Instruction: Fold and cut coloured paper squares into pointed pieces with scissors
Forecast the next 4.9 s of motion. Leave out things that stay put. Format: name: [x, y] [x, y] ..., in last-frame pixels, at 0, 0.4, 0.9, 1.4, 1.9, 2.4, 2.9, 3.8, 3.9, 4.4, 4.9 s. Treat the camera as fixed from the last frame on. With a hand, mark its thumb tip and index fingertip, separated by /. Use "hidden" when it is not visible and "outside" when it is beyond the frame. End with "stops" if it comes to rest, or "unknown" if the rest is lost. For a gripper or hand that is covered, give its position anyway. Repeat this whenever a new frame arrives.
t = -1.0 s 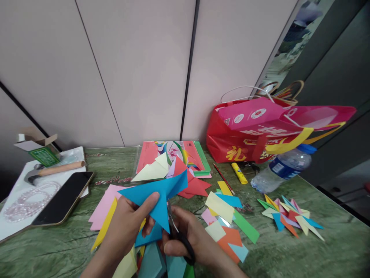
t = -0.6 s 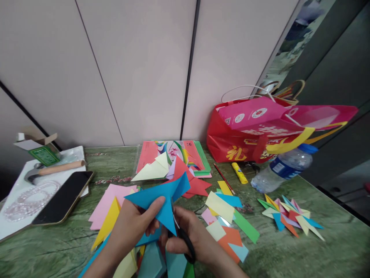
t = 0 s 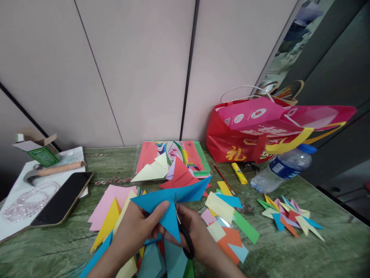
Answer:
black-handled scissors: [182, 228] [183, 229] [183, 229] [183, 229] [184, 230] [183, 222] [200, 200] [194, 205] [201, 201] [193, 208] [183, 214]
blue folded paper triangle: [160, 207] [160, 207] [160, 207] [160, 207] [160, 208] [157, 217] [150, 233] stops
blue pointed folded paper: [194, 190] [193, 190] [191, 189] [189, 188] [186, 187] [188, 202] [174, 213] [168, 210] [178, 195] [170, 198] [150, 183]
left hand: [169, 203]/[163, 230] [170, 203]/[162, 230] [170, 203]/[163, 233] [171, 204]/[164, 234] [171, 204]/[163, 236] [168, 221]/[158, 233] [142, 198]/[142, 190] [147, 182]/[157, 178] [155, 187]/[169, 186] [164, 193]/[151, 209] [153, 186]/[154, 201]
right hand: [165, 249]/[164, 223] [164, 241]/[163, 222] [163, 238]/[163, 225] [166, 225]/[165, 223] [161, 240]/[167, 224] [162, 228]/[172, 223] [190, 192]/[192, 194] [179, 204]/[184, 199] [189, 195]/[192, 192] [178, 205]/[183, 201] [168, 219]/[171, 209]

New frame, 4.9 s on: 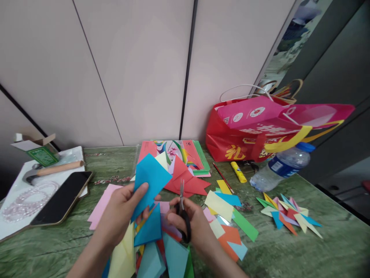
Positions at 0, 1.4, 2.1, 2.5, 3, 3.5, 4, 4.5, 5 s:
black-handled scissors: [183, 212] [174, 226] [175, 226] [174, 225] [177, 230] [178, 232] [178, 232] [177, 231] [177, 236]
blue pointed folded paper: [149, 181] [157, 191] [157, 191] [157, 190] [161, 196] [161, 199] [161, 198] [158, 205] [159, 213]
left hand: [153, 184]/[154, 199] [160, 198]/[153, 215] [161, 199]/[153, 218] [161, 198]/[152, 218] [165, 206]/[156, 222] [166, 210]/[155, 230] [165, 210]/[154, 230] [159, 199]/[153, 215] [163, 205]/[146, 222]
right hand: [167, 217]/[171, 207] [162, 244]/[160, 225] [160, 245]/[163, 230] [160, 238]/[164, 232] [160, 255]/[162, 228] [160, 256]/[164, 232] [161, 246]/[165, 238] [160, 244]/[164, 237] [161, 269]/[167, 234]

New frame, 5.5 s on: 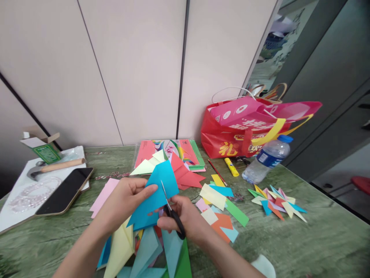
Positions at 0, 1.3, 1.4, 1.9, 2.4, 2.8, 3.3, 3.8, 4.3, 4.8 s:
blue pointed folded paper: [155, 192] [152, 196] [154, 196] [156, 202] [155, 203] [155, 202] [155, 202] [156, 204] [158, 208] [158, 209]
left hand: [158, 185]/[144, 201] [153, 178]/[143, 197] [156, 180]/[142, 197] [159, 184]/[146, 200] [160, 184]/[145, 200] [160, 184]/[147, 202] [160, 181]/[146, 199] [159, 183]/[148, 199] [161, 186]/[146, 202] [161, 185]/[145, 202]
right hand: [156, 231]/[160, 214] [154, 227]/[163, 216] [155, 228]/[162, 218] [157, 234]/[159, 222] [156, 232]/[160, 222] [155, 231]/[165, 224] [157, 230]/[165, 225] [157, 227]/[166, 222] [160, 225]/[169, 214] [165, 222]/[173, 220]

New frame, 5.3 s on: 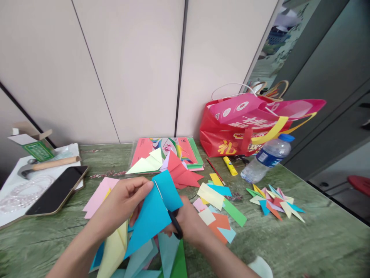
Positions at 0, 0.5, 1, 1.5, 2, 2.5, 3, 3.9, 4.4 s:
black-handled scissors: [171, 214] [170, 215] [169, 215] [174, 200] [191, 181] [190, 186] [169, 213] stops
blue pointed folded paper: [152, 212] [151, 220] [152, 219] [153, 222] [140, 194] [138, 186] [138, 186] hidden hidden
red folded paper: [178, 170] [178, 170] [178, 170] [178, 170] [175, 172] [169, 170] [135, 167] [158, 174] [155, 174]
left hand: [155, 184]/[142, 203] [157, 189]/[140, 208] [157, 187]/[142, 206] [160, 188]/[152, 207] [137, 185]/[139, 182] [169, 185]/[171, 182] [139, 168]/[140, 164] [158, 186]/[160, 184] [158, 187]/[162, 184]
right hand: [160, 226]/[168, 226] [161, 221]/[170, 219] [163, 221]/[168, 227] [161, 197]/[167, 197] [193, 186]/[189, 177] [180, 182]/[184, 182] [152, 233]/[157, 209] [156, 225]/[157, 209] [158, 231]/[157, 210]

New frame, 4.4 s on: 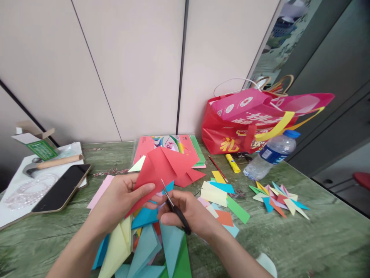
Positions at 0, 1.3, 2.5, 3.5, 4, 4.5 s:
left hand: [161, 185]/[164, 182] [161, 185]/[166, 183] [161, 188]/[163, 192] unknown
right hand: [161, 228]/[160, 207] [161, 232]/[161, 210] [158, 229]/[160, 211] [157, 226]/[160, 215] [156, 219]/[160, 218] [156, 222]/[159, 215]

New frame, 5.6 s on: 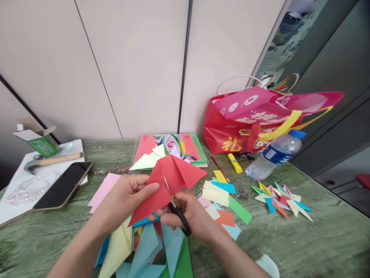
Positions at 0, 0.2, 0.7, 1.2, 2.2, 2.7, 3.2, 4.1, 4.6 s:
red folded paper: [164, 182] [163, 182] [163, 182] [157, 189] [162, 193] [162, 193] [163, 193] [163, 201] [163, 202]
left hand: [164, 185]/[163, 200] [163, 186]/[163, 200] [163, 186]/[163, 200] [157, 176]/[150, 195] [162, 185]/[155, 201] [164, 185]/[156, 202] [164, 185]/[160, 201] [161, 182]/[149, 200] [160, 182]/[144, 200]
right hand: [159, 224]/[165, 215] [158, 223]/[167, 217] [159, 219]/[166, 218] [157, 221]/[165, 217] [159, 227]/[155, 195] [158, 223]/[163, 212] [166, 223]/[166, 218] [158, 223]/[158, 197] [161, 219]/[161, 193]

